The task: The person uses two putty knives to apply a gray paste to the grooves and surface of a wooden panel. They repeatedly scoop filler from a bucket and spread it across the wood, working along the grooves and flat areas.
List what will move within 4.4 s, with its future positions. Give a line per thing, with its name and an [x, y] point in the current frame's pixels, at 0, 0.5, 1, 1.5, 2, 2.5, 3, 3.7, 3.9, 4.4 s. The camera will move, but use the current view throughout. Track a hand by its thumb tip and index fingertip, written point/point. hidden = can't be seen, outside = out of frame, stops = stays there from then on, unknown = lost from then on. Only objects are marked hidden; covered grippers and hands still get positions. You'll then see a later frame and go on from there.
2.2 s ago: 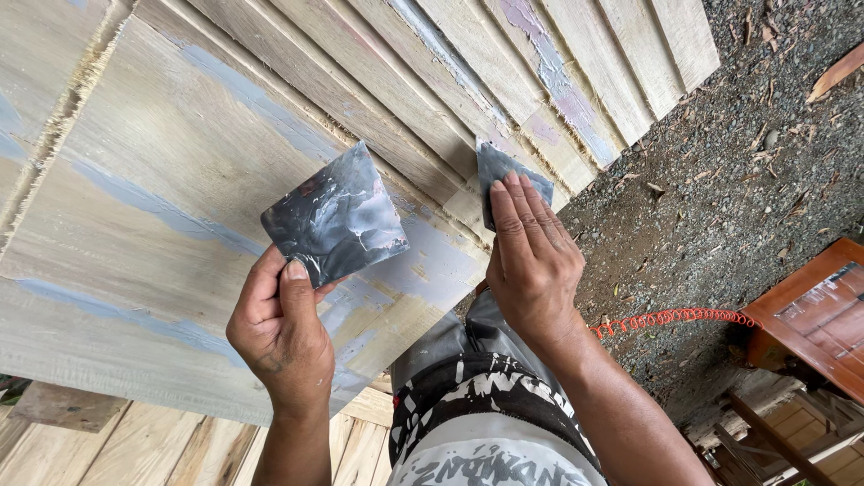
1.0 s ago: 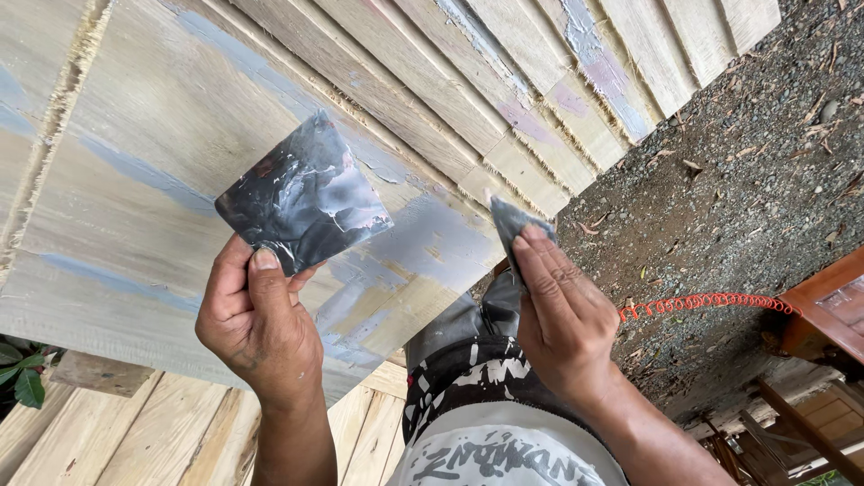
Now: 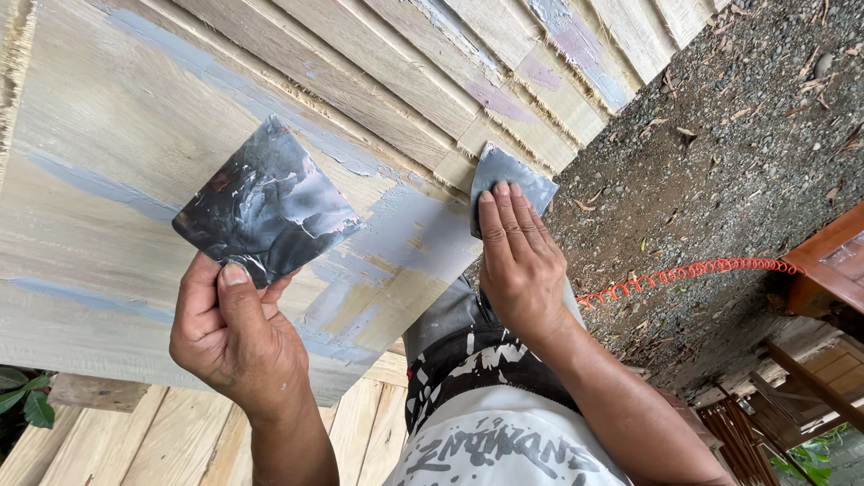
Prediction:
square putty scraper smeared with filler: [267, 203] [268, 207] [265, 212] [268, 222] [441, 271] [495, 305] [509, 322] [447, 303] [453, 286] [484, 292]
dark gray putty scraper: [509, 189] [509, 229] [487, 220] [540, 282] [532, 310] [602, 295] [659, 287] [539, 257] [553, 261] [485, 176]
left hand: [230, 268]/[231, 236] [231, 271]/[233, 240] [229, 275]/[227, 243] [237, 284]/[236, 253] [398, 314]/[411, 289] [468, 351]/[471, 333] [483, 357]/[485, 333] [424, 338]/[425, 308] [433, 325]/[430, 297] [495, 334]/[480, 317]
right hand: [501, 233]/[491, 195] [519, 265]/[508, 232] [477, 261]/[465, 224] [557, 305]/[554, 272] [561, 331]/[552, 314] [647, 304]/[611, 311] [691, 288]/[663, 280] [557, 253]/[538, 247] [572, 249]/[554, 251] [519, 161]/[494, 173]

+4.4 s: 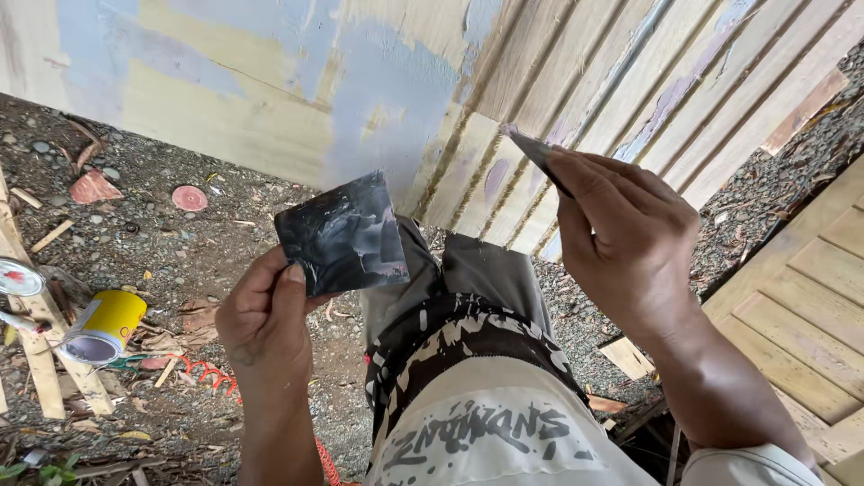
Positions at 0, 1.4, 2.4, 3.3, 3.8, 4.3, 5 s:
square putty scraper smeared with filler: [343, 235] [236, 164] [161, 101] [170, 101] [176, 103] [280, 130] [374, 87]
dark gray putty scraper: [543, 162] [528, 195] [500, 193] [502, 217] [507, 255] [670, 209] [617, 177]
left hand: [294, 275]/[304, 247] [149, 187]/[166, 156] [43, 110]/[64, 77] [54, 107]/[72, 72] [62, 108]/[83, 80] [186, 159]/[204, 123] [295, 75]/[316, 55]
right hand: [570, 186]/[557, 167] [547, 189]/[548, 189] [510, 206]/[516, 191] [510, 238]/[512, 222] [522, 265]/[526, 249] [688, 212]/[688, 216] [625, 183]/[634, 167]

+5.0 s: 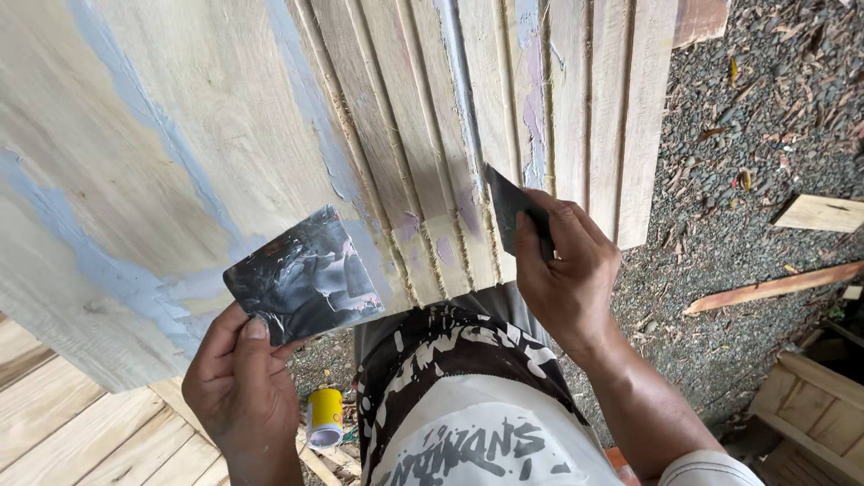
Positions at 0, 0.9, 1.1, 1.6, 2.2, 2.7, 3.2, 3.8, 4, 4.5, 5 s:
square putty scraper smeared with filler: [305, 278] [219, 216] [218, 210] [222, 199] [266, 194] [411, 232] [406, 228] [571, 255] [606, 201] [625, 250] [624, 183]
dark gray putty scraper: [517, 213] [471, 174] [476, 187] [481, 163] [546, 249] [636, 202] [817, 218] outside outside outside outside
left hand: [253, 320]/[260, 292] [147, 252]/[168, 228] [146, 243]/[167, 220] [147, 231]/[167, 212] [202, 221]/[216, 198] [357, 269]/[365, 241] [367, 281]/[365, 250] [550, 305]/[543, 292] [577, 255]/[571, 232] [572, 274]/[585, 251] [594, 237]/[583, 213]
right hand: [527, 213]/[526, 197] [461, 212]/[465, 179] [486, 211]/[488, 186] [488, 199]/[490, 174] [568, 254]/[567, 233] [678, 229]/[687, 187] outside outside outside outside outside

